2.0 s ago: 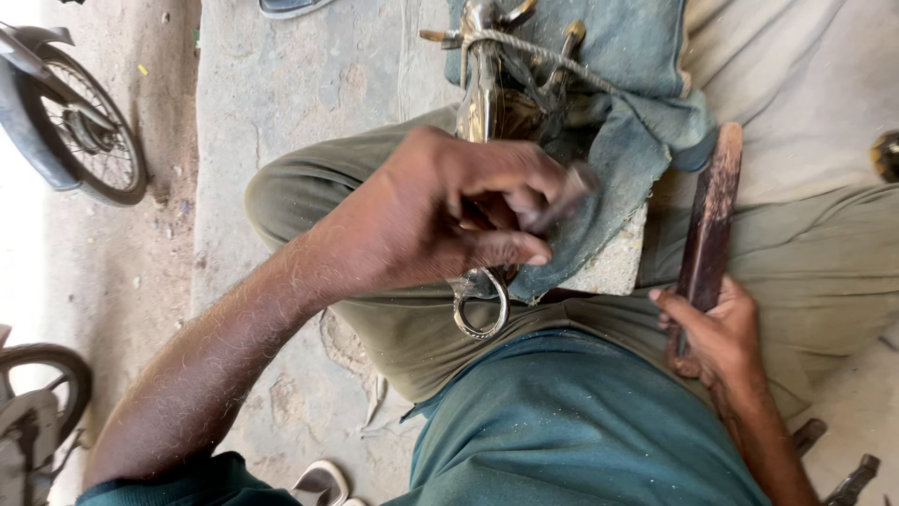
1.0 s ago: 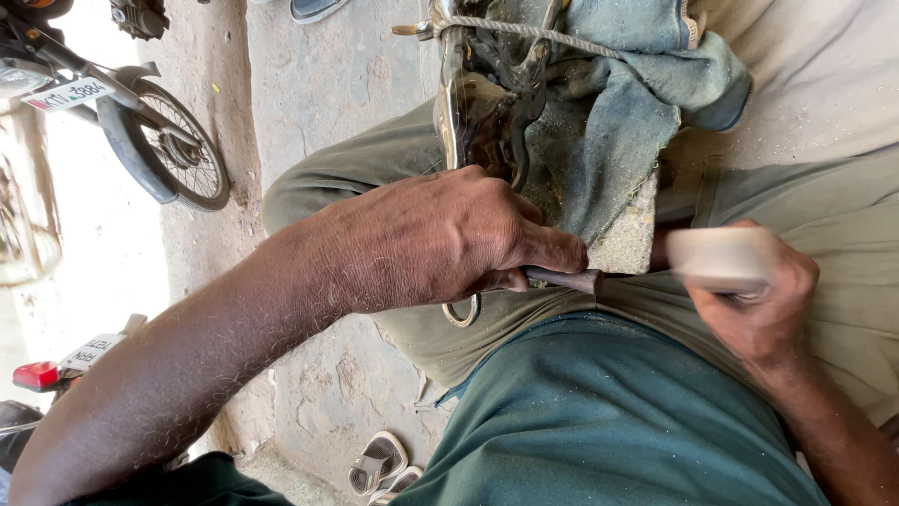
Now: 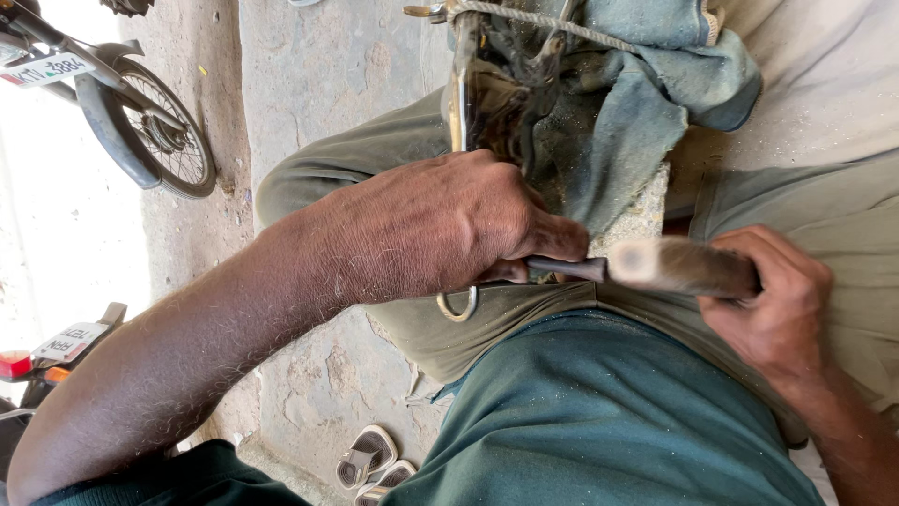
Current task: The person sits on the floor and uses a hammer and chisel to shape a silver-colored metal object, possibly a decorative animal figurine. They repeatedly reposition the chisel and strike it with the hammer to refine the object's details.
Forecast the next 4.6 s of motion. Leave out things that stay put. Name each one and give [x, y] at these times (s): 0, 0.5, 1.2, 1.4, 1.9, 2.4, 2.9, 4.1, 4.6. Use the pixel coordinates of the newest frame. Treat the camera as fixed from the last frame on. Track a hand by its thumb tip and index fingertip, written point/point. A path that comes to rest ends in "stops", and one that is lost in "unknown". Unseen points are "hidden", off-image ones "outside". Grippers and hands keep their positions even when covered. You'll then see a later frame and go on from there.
small steel chisel: [565, 267] [565, 262] [570, 255] [571, 249] [573, 246] [570, 238] [566, 236] [571, 212] [570, 218]
dark wooden mallet stick: [684, 267] [828, 256] [852, 284] [844, 260] [851, 286] [742, 246] [729, 241] [783, 221] [835, 212]
left hand: [545, 257]/[602, 253] [541, 270]/[596, 249] [546, 270]/[605, 242] [539, 257]/[587, 230] [544, 272]/[611, 232] [545, 258]/[600, 222] [542, 262]/[607, 219] [537, 251]/[589, 201] [539, 261]/[605, 207]
right hand: [699, 283]/[709, 267] [717, 262]/[737, 255] [738, 273]/[778, 263] [720, 276]/[742, 268] [744, 274]/[790, 268] [729, 296]/[757, 277] [735, 293]/[762, 272] [744, 279]/[761, 265] [754, 272]/[780, 259]

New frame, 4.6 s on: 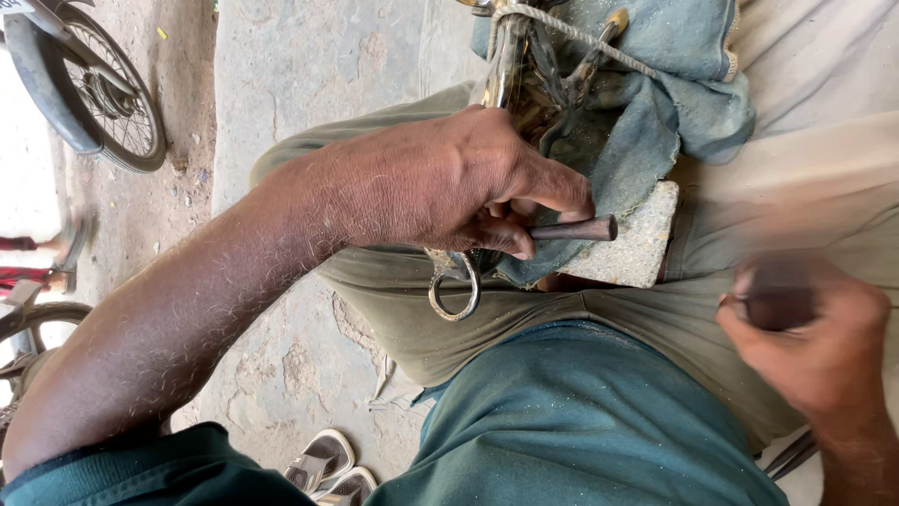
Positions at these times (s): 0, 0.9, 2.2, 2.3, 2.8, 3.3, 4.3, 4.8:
small steel chisel: [570, 229] [569, 226] [483, 167] [490, 167] [550, 146] [539, 124] [552, 141] [544, 151]
dark wooden mallet stick: [787, 246] [754, 230] [755, 256] [766, 257] outside hidden hidden hidden
left hand: [537, 268]/[604, 221] [541, 262]/[599, 215] [503, 218]/[486, 193] [507, 218]/[499, 184] [554, 204]/[540, 177] [569, 182]/[534, 108] [570, 191]/[537, 118] [568, 208]/[530, 130]
right hand: [714, 295]/[738, 284] [742, 291]/[760, 271] [715, 259]/[731, 229] [727, 246]/[738, 209] outside outside unknown

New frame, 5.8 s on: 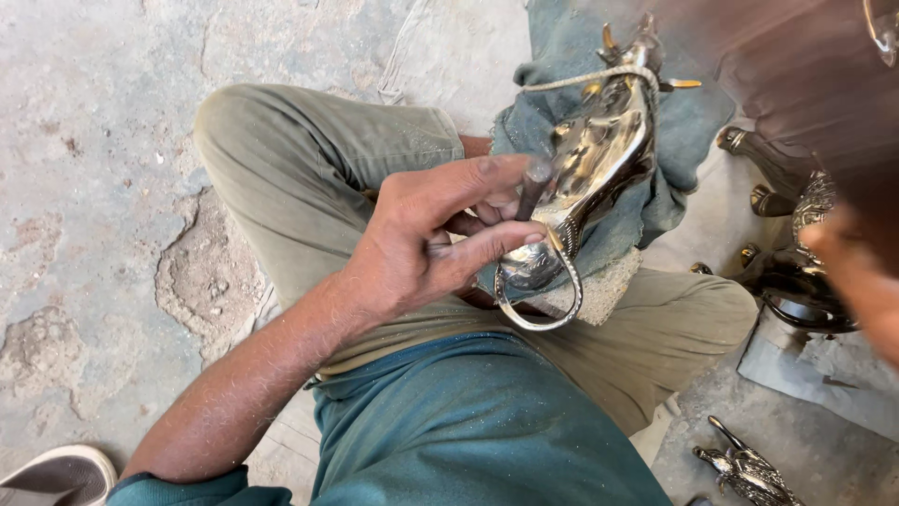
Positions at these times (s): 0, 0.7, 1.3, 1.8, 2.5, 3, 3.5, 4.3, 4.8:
small steel chisel: [531, 193] [512, 211] [487, 214] [490, 216] [494, 218] [512, 204] [519, 213] [498, 212] [496, 217]
dark wooden mallet stick: [822, 91] [817, 111] [596, 128] [415, 168] [600, 142] [699, 127] [669, 173] [599, 113] [584, 207]
left hand: [533, 243]/[538, 166] [514, 250]/[510, 200] [492, 251]/[481, 204] [457, 258]/[446, 232] [518, 253]/[508, 214] [530, 244]/[507, 181] [532, 248]/[519, 209] [512, 250]/[513, 197] [503, 249]/[505, 207]
right hand: [790, 219]/[791, 165] [784, 239]/[775, 175] [767, 264]/[744, 184] [736, 279]/[704, 167] [781, 215]/[793, 164] [673, 133]/[668, 79] [800, 269]/[805, 213] [750, 231]/[755, 152] [739, 268]/[737, 196]

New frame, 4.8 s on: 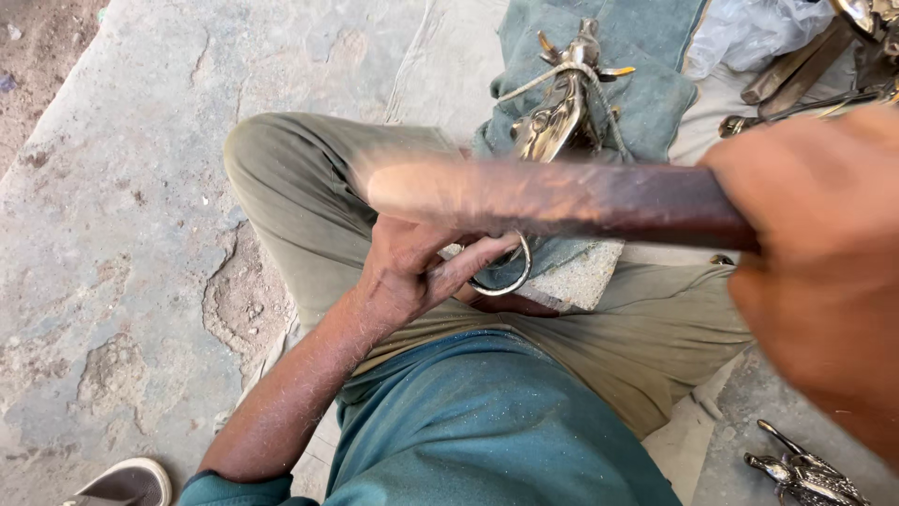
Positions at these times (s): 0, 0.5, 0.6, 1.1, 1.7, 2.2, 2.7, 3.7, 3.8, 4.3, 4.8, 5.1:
small steel chisel: [491, 220] [492, 226] hidden hidden hidden hidden hidden [382, 93] [409, 74] hidden hidden hidden
dark wooden mallet stick: [562, 197] [596, 156] [567, 201] [488, 197] [482, 264] [496, 246] [543, 263] [582, 302] [584, 308] [618, 322] stops
shiny metal bull figurine with looped tail: [556, 129] [556, 129] [556, 129] [556, 129] [556, 129] [556, 129] [556, 129] [556, 129] [556, 129] [490, 171] [560, 202] [597, 209]
left hand: [501, 250]/[497, 209] [497, 255]/[487, 220] [487, 253]/[479, 224] [470, 262]/[469, 232] [465, 263]/[473, 235] [460, 264]/[469, 236] [464, 280]/[483, 247] [415, 122]/[401, 105] [432, 110]/[425, 95] [488, 103]/[486, 100] [538, 131]/[529, 135] [562, 137]/[559, 133]
right hand: [721, 238]/[700, 166] [746, 242]/[729, 172] [754, 246]/[731, 176] [701, 259]/[674, 185] [687, 268]/[662, 209] [663, 253]/[653, 199] [694, 278]/[680, 229] [564, 322]/[590, 276] [572, 319]/[590, 286] [494, 251]/[509, 199] [584, 248]/[543, 203] [616, 271]/[604, 198]

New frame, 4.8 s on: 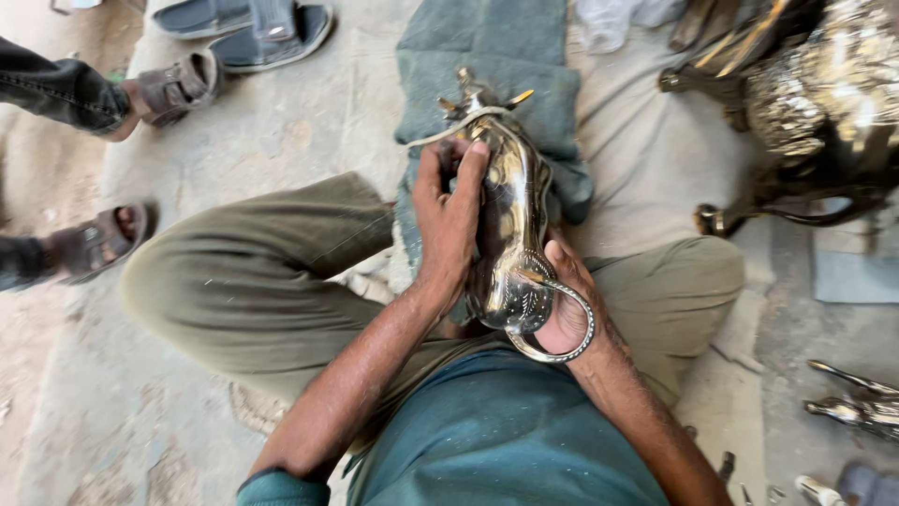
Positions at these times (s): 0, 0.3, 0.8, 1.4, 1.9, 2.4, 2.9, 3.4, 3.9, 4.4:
small steel chisel: hidden hidden hidden [400, 212] [439, 182] [478, 151] [457, 154] [428, 157] [541, 191] [585, 209]
dark wooden mallet stick: [588, 308] [588, 308] [588, 308] [588, 308] [588, 308] [588, 308] [588, 308] [588, 308] [588, 308] [580, 339]
shiny metal bull figurine with looped tail: [506, 211] [542, 205] [504, 188] [479, 236] [490, 237] [529, 207] [523, 200] [479, 161] stops
thin pale rope: [485, 111] [485, 111] [485, 111] [485, 111] [485, 111] [514, 118] [516, 112] [492, 108] stops
left hand: [477, 150]/[473, 156] [501, 147]/[501, 145] [519, 142]/[492, 115] [474, 224]/[412, 183] [516, 227]/[438, 185] [549, 156]/[479, 135] [490, 148]/[459, 125] [452, 180]/[453, 159] [556, 232]/[558, 201] [572, 245]/[590, 195]
right hand: [555, 243]/[511, 211] [585, 257]/[562, 190] [529, 243]/[554, 170] [522, 173]/[546, 82] [521, 119]/[565, 14] [664, 197]/[652, 173] [604, 248]/[598, 200] [479, 342]/[483, 278] [668, 306]/[729, 291] [524, 298]/[534, 268]

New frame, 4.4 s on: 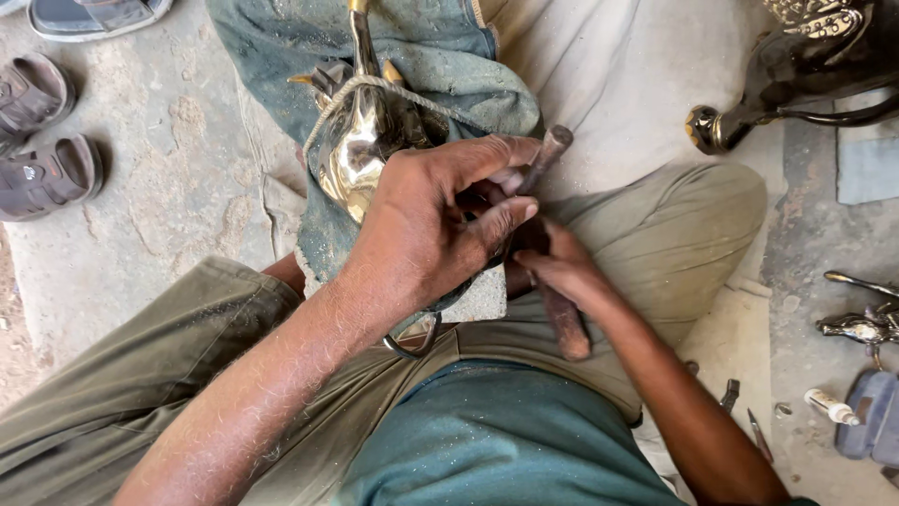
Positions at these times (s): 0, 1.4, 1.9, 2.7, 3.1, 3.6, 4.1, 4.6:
small steel chisel: [541, 162] [651, 227] [628, 324] [474, 166] [546, 144] [582, 147] [572, 151] [593, 166]
dark wooden mallet stick: [559, 302] [520, 296] [520, 296] [571, 291] [671, 208] outside outside outside
shiny metal bull figurine with looped tail: [372, 155] [435, 189] [388, 167] stops
left hand: [531, 209]/[544, 142] [504, 393]/[526, 353] [554, 427]/[565, 375] [496, 210]/[481, 156] [540, 201]/[540, 138] [572, 185]/[583, 113] [564, 200]/[565, 136] [577, 198]/[603, 134]
right hand: [505, 243]/[513, 204] [624, 235]/[665, 187] [593, 324]/[605, 289] [539, 246]/[540, 176] [608, 254]/[626, 189] [801, 191]/[840, 141] [845, 162]/[840, 125] [836, 181]/[859, 155]

